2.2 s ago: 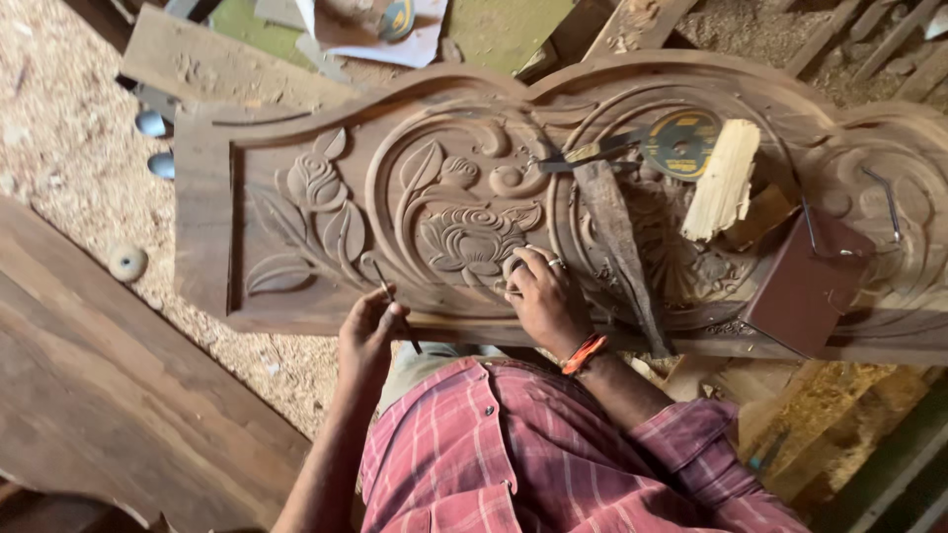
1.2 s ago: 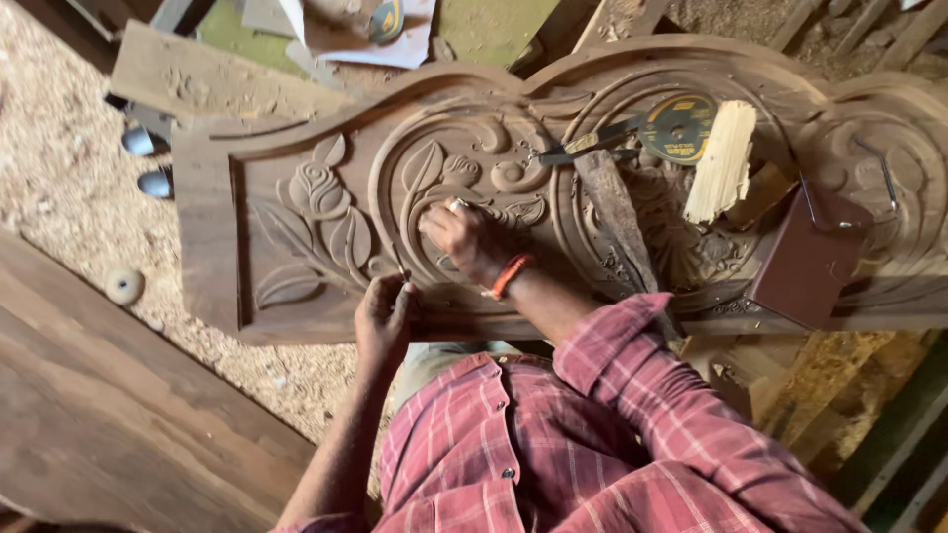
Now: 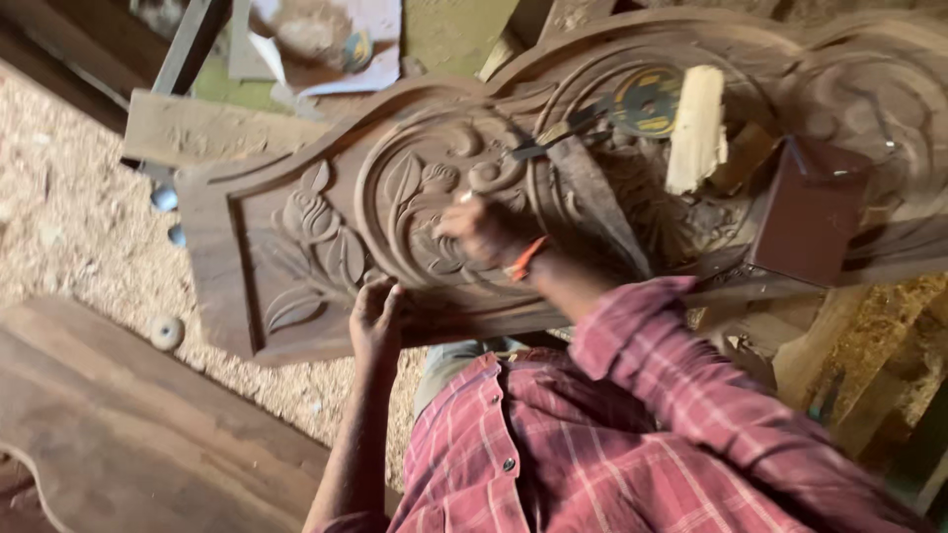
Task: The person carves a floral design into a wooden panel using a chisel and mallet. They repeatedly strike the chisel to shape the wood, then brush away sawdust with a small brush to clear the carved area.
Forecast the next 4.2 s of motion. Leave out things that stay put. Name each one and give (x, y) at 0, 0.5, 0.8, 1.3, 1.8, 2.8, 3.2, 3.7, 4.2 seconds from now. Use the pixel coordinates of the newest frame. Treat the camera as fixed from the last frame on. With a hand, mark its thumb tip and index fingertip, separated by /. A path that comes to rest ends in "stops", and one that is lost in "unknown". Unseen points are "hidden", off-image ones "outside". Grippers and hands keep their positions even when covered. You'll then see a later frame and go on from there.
thin metal chisel: hidden hidden (403, 272) (464, 172) (470, 150) (427, 221) (433, 224) (435, 222) (446, 201)
dark wooden mallet stick: (600, 204) (600, 204) (600, 204) (600, 204) (598, 183) (592, 178) (589, 179) (589, 177) (477, 155)
small folded piece of brown sandpaper: hidden hidden (533, 265) (494, 264) stops
left hand: (397, 288)/(396, 283) (402, 286)/(401, 285) (404, 271)/(397, 266) (464, 164)/(447, 146) (474, 163)/(466, 150) (430, 216)/(420, 217) (436, 222)/(423, 219) (439, 222)/(426, 220) (449, 203)/(434, 200)
right hand: (457, 228)/(447, 232) (475, 260)/(460, 257) (534, 272)/(526, 262) (605, 245)/(632, 196) (608, 244)/(639, 187) (613, 246)/(638, 184) (610, 242)/(631, 181) (611, 242)/(633, 182) (530, 196)/(531, 131)

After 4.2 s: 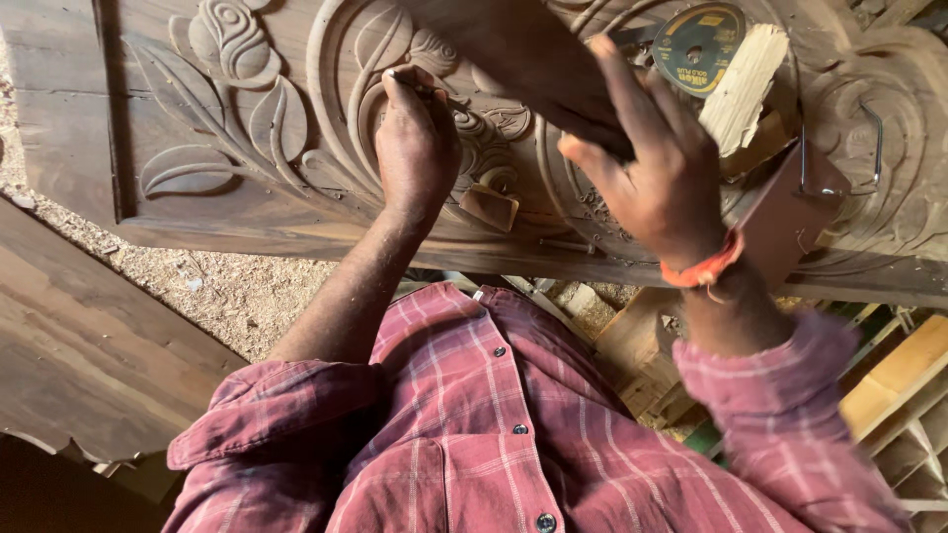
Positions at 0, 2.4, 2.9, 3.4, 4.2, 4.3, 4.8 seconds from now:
thin metal chisel: (432, 92) (436, 77) (453, 103) (455, 87) (461, 100) (459, 100) (457, 112)
dark wooden mallet stick: (530, 62) hidden (437, 31) (510, 28) (480, 27) (501, 20) (463, 35)
left hand: (436, 96)/(418, 84) (437, 84)/(424, 70) (449, 82)/(436, 68) (460, 90)/(448, 69) (460, 97)/(456, 81) (458, 97)/(458, 84) (458, 103)/(459, 94)
right hand: (563, 142)/(609, 54) (478, 62)/(493, 19) (512, 72)/(526, 20) (527, 69)/(540, 6) (553, 97)/(560, 12) (554, 86)/(569, 1) (547, 125)/(572, 45)

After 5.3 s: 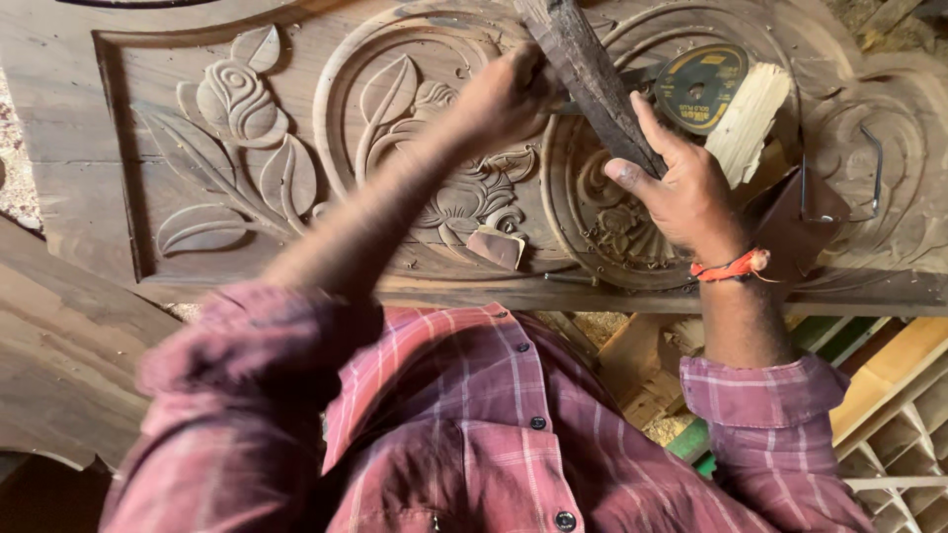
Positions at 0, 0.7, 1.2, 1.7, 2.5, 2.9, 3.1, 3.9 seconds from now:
thin metal chisel: (511, 116) (524, 119) (526, 129) (528, 131) (531, 132) (531, 135) (530, 139) (532, 144)
dark wooden mallet stick: (595, 86) (621, 102) (653, 106) (618, 121) (640, 144) (655, 148) (616, 161) (647, 164)
left hand: (547, 69)/(543, 77) (557, 83)/(552, 90) (560, 89)/(554, 102) (568, 97)/(559, 108) (576, 111)/(568, 116) (580, 116)/(571, 120) (582, 120)/(573, 124) (581, 131)/(574, 133)
right hand: (610, 167)/(636, 92) (626, 157)/(645, 96) (629, 164)/(650, 113) (614, 181)/(645, 128) (613, 204)/(648, 162) (609, 215)/(649, 182) (595, 221)/(634, 182) (594, 227)/(636, 196)

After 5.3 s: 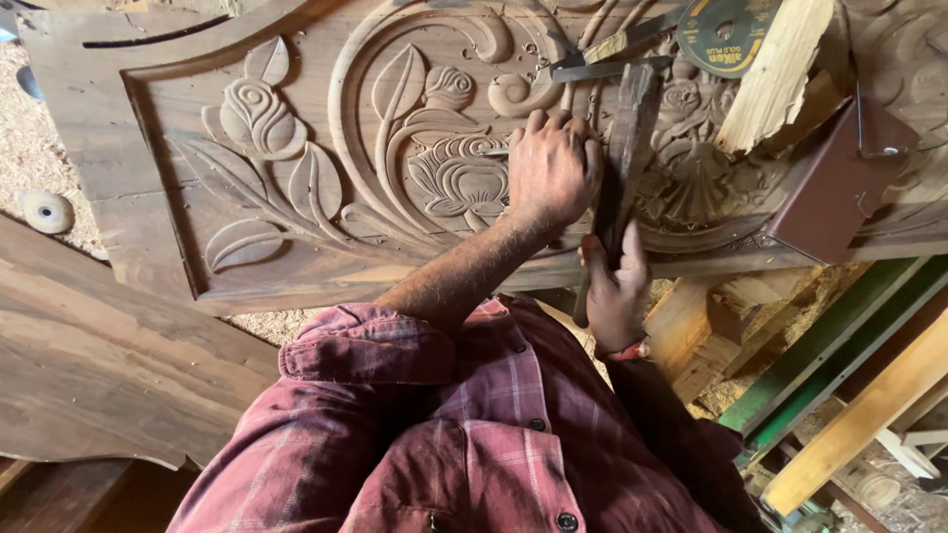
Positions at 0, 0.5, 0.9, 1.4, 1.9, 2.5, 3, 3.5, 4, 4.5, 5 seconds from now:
thin metal chisel: (539, 154) (536, 154) (541, 160) (547, 164) (550, 202) (559, 229) (483, 229) (387, 230) (386, 156) (545, 78) (543, 86)
dark wooden mallet stick: (622, 175) (655, 191) (650, 211) (640, 209) (720, 240) (696, 183) (668, 181) (654, 154) (654, 154) (644, 135) (646, 136)
left hand: (592, 141)/(582, 142) (592, 155)/(582, 150) (592, 164)/(585, 161) (594, 184)/(588, 175) (597, 230)/(595, 197) (539, 230)/(544, 172) (570, 249)/(568, 193) (422, 230)/(417, 218) (403, 161)/(398, 152) (531, 69)/(533, 65) (518, 82)/(528, 70)
right hand: (597, 238)/(619, 205) (590, 246)/(625, 220) (576, 257)/(612, 236) (580, 261)/(619, 242) (665, 284)/(701, 266) (668, 266)/(718, 234) (671, 253)/(718, 213) (575, 228)/(573, 198) (600, 180)/(630, 148) (638, 202)/(689, 165) (639, 199)/(693, 163)

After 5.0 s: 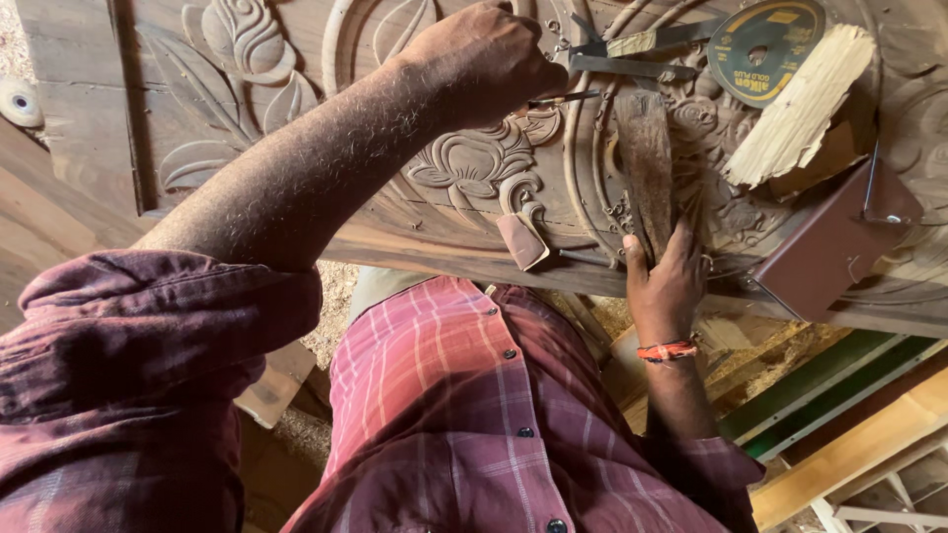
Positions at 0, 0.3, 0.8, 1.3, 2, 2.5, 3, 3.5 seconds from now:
thin metal chisel: (548, 99) (546, 99) (546, 95) (542, 93) (534, 72) (530, 53) (522, 28) (505, 15)
dark wooden mallet stick: (647, 175) (646, 170) (683, 135) (622, 95) (623, 69) (667, 67) (633, 31) outside
left hand: (523, 89)/(536, 78) (524, 85)/(533, 77) (522, 85)/(533, 76) (516, 92)/(522, 79) (503, 68)/(515, 62) (486, 64)/(504, 59) (471, 56)/(495, 45) (463, 59)/(477, 42)
right hand: (626, 237)/(687, 212) (624, 235)/(685, 209) (629, 220)/(686, 179) (594, 177)/(659, 121) (600, 145)/(658, 68) (614, 124)/(671, 32) (624, 100)/outside (618, 42)/outside

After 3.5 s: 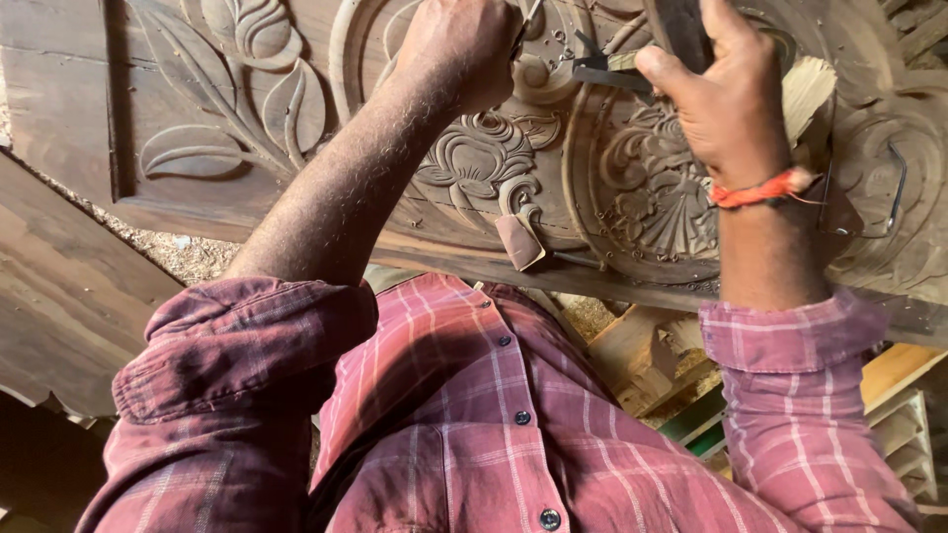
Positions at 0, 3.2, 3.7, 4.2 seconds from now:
thin metal chisel: (523, 30) (443, 49) (472, 65) (523, 130)
dark wooden mallet stick: (678, 30) hidden (731, 82) (709, 176)
left hand: (477, 63)/(492, 50) (467, 62)/(455, 54) (489, 67)/(479, 59) (543, 142)/(526, 132)

